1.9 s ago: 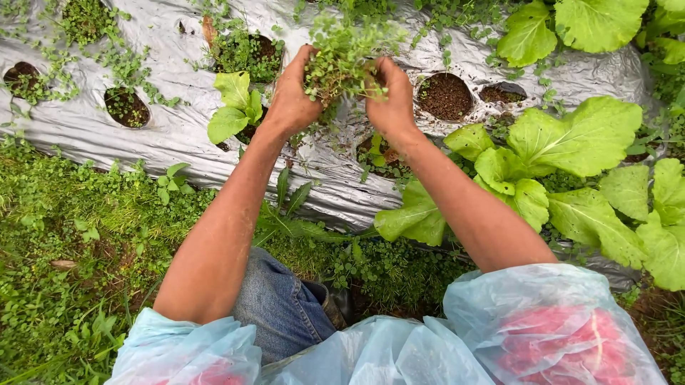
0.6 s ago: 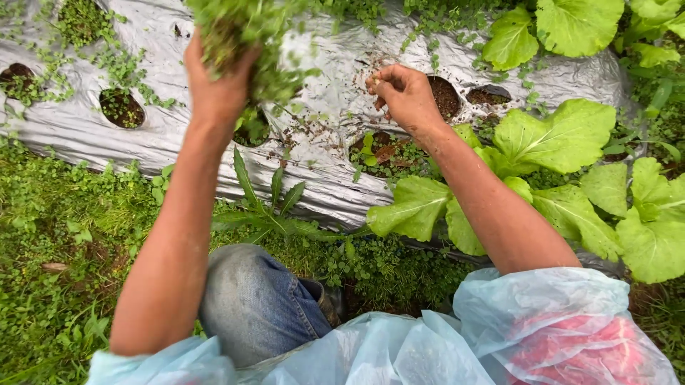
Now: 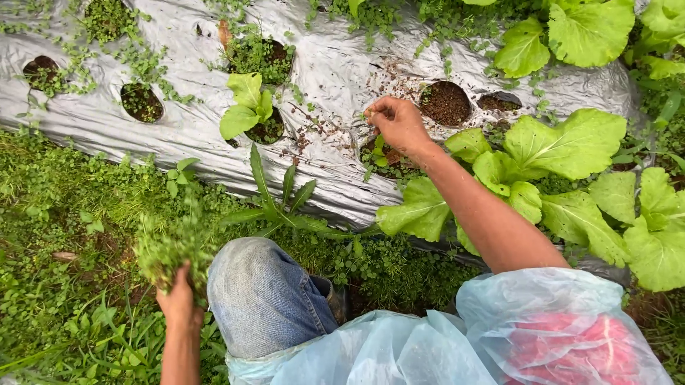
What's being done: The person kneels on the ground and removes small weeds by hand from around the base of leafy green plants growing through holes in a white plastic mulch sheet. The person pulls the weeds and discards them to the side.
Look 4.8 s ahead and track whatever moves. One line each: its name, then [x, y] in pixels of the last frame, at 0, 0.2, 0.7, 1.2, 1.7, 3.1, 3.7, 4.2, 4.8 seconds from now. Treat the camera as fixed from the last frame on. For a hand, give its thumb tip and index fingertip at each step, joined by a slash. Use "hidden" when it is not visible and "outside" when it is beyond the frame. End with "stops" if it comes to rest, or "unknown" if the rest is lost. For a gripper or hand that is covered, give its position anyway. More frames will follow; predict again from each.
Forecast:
bunch of green weeds with soil: [171, 244] [190, 276] hidden hidden hidden hidden hidden hidden hidden
left hand: [192, 263]/[188, 263] [213, 292]/[198, 295] [216, 202]/[195, 183] [320, 128]/[320, 109] [349, 23]/[330, 11] [306, 129]/[306, 116] [255, 136]/[252, 132] [251, 131]/[250, 129] [219, 65]/[226, 52]
right hand: [371, 117]/[367, 117] [364, 126]/[361, 124] [364, 109]/[359, 106] [439, 66]/[435, 62] [389, 36]/[398, 25] [337, 76]/[337, 77] [312, 64]/[297, 59] [321, 69]/[309, 66] [284, 118]/[280, 116]

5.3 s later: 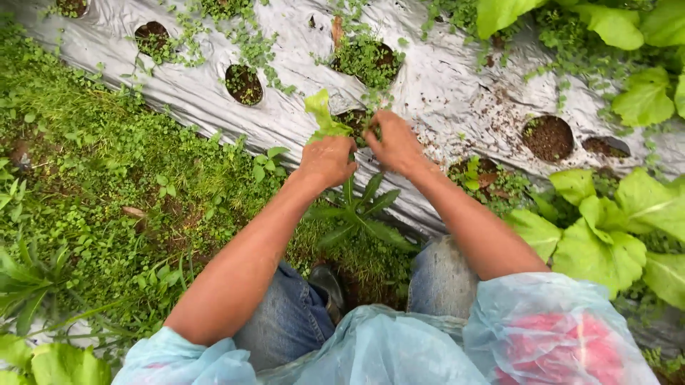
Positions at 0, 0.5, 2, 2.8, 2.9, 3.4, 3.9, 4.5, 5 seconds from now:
clump of small-leaved green weeds: [365, 61] [365, 61] [365, 61] [358, 57] [360, 56] [367, 56] [362, 58] [347, 53] [358, 45]
left hand: [355, 165]/[353, 155] [363, 107]/[361, 91] [360, 100]/[358, 90] [365, 99]/[357, 84] [366, 99]/[356, 84] [365, 99]/[357, 84] [351, 96]/[333, 74] stops
right hand: [367, 134]/[371, 131] [401, 98]/[398, 92] [399, 77]/[396, 76] [389, 74]/[389, 75] [393, 71]/[393, 72] [391, 78]/[399, 52] [381, 76]/[378, 68] [349, 69]/[352, 42] [364, 59]/[363, 49]

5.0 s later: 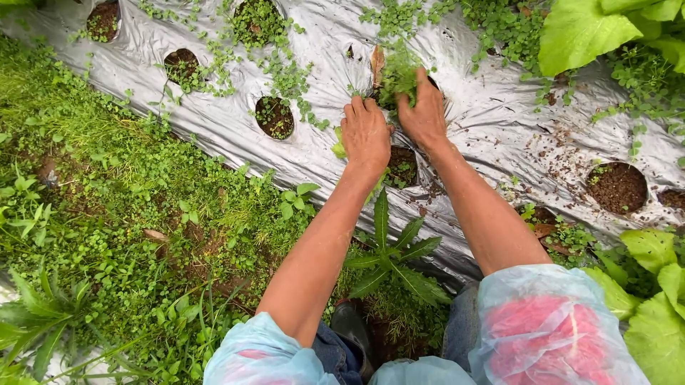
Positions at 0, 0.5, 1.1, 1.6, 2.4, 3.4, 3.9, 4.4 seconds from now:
clump of small-leaved green weeds: [397, 77] [382, 80] [437, 64] [426, 71] [454, 48] [394, 10] [392, 14] outside
left hand: [388, 128]/[371, 109] [370, 128]/[370, 110] [384, 128]/[371, 106] [387, 127]/[369, 105] [387, 104]/[365, 93] [389, 52]/[358, 20] [391, 54]/[359, 22] [390, 48]/[356, 15]
right hand: [404, 93]/[404, 82] [386, 101]/[389, 84] [417, 77]/[435, 65] [420, 110]/[429, 90] [437, 67]/[468, 39] [403, 32]/[409, 7] [399, 29]/[405, 2] outside

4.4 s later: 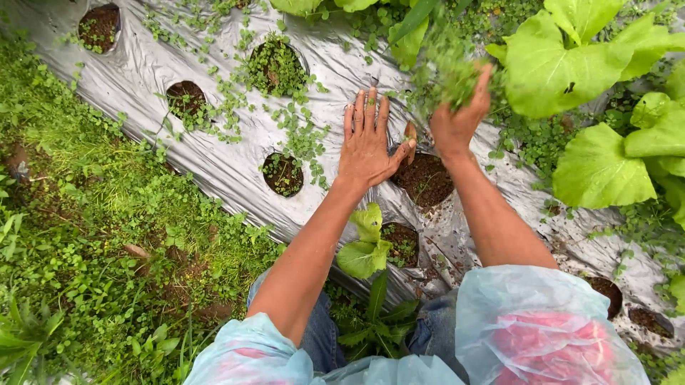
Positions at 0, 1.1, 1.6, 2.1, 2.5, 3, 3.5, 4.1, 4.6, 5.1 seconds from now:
clump of small-leaved green weeds: [449, 71] [417, 95] [419, 77] [402, 98] [451, 69] [439, 89] [483, 74] [461, 99] [530, 136] [544, 139]
left hand: [415, 141]/[385, 94] [415, 138]/[386, 94] [415, 143]/[384, 93] [416, 142]/[384, 96] [416, 142]/[385, 91] [417, 143]/[384, 93] [419, 144]/[388, 95] [418, 143]/[389, 95] [456, 158]/[444, 120] [514, 173]/[512, 129]
right hand: [452, 80]/[491, 63] [414, 95]/[426, 95] [410, 110]/[423, 76] [421, 120]/[421, 95] [432, 82]/[448, 74] [435, 117]/[450, 84] [484, 105]/[509, 82] [459, 130]/[471, 100] [532, 168]/[556, 138] [543, 168]/[562, 147]

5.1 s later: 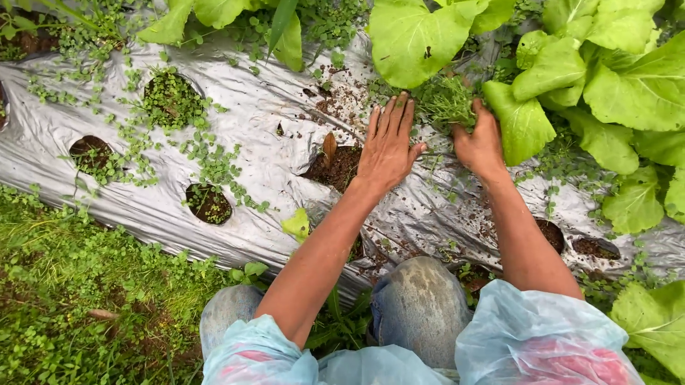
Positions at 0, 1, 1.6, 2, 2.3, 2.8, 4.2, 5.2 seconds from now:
clump of small-leaved green weeds: [447, 103] [489, 86] [448, 95] [405, 92] [422, 94] [396, 89] [81, 313] hidden
left hand: [426, 143]/[412, 102] [428, 141]/[413, 102] [421, 138]/[412, 95] [415, 144]/[398, 104] [424, 147]/[394, 100] [417, 147]/[397, 106] [177, 313]/[167, 288] [210, 182]/[204, 178]
right hand: [454, 130]/[466, 106] [441, 114]/[473, 91] [451, 129]/[461, 94] [429, 116]/[420, 96] [424, 113]/[453, 72] [416, 102]/[416, 101] [66, 355]/[74, 317] [253, 186]/[231, 168]

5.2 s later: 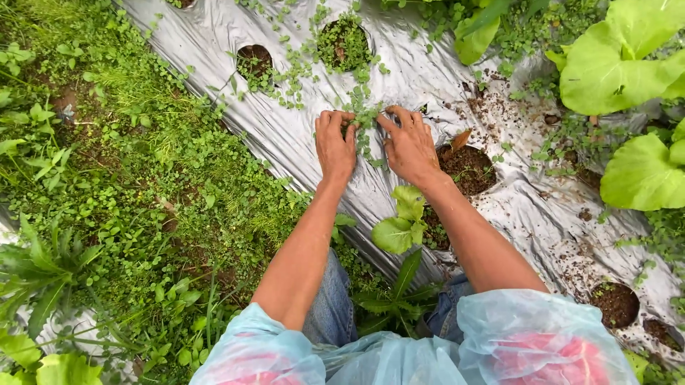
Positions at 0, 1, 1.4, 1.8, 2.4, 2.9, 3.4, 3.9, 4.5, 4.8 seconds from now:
thin trailing weed sprigs: [364, 118] [357, 122] [350, 120] [316, 106] [334, 128] [331, 130] [319, 134] [324, 134] [340, 141] [321, 130]
left hand: [352, 125]/[352, 119] [360, 124]/[351, 113] [348, 129]/[342, 123] [313, 101]/[316, 101] [341, 149]/[325, 129] [338, 139]/[332, 137] [313, 153]/[312, 137] [316, 147]/[318, 137] [339, 157]/[340, 145] [329, 140]/[319, 128]

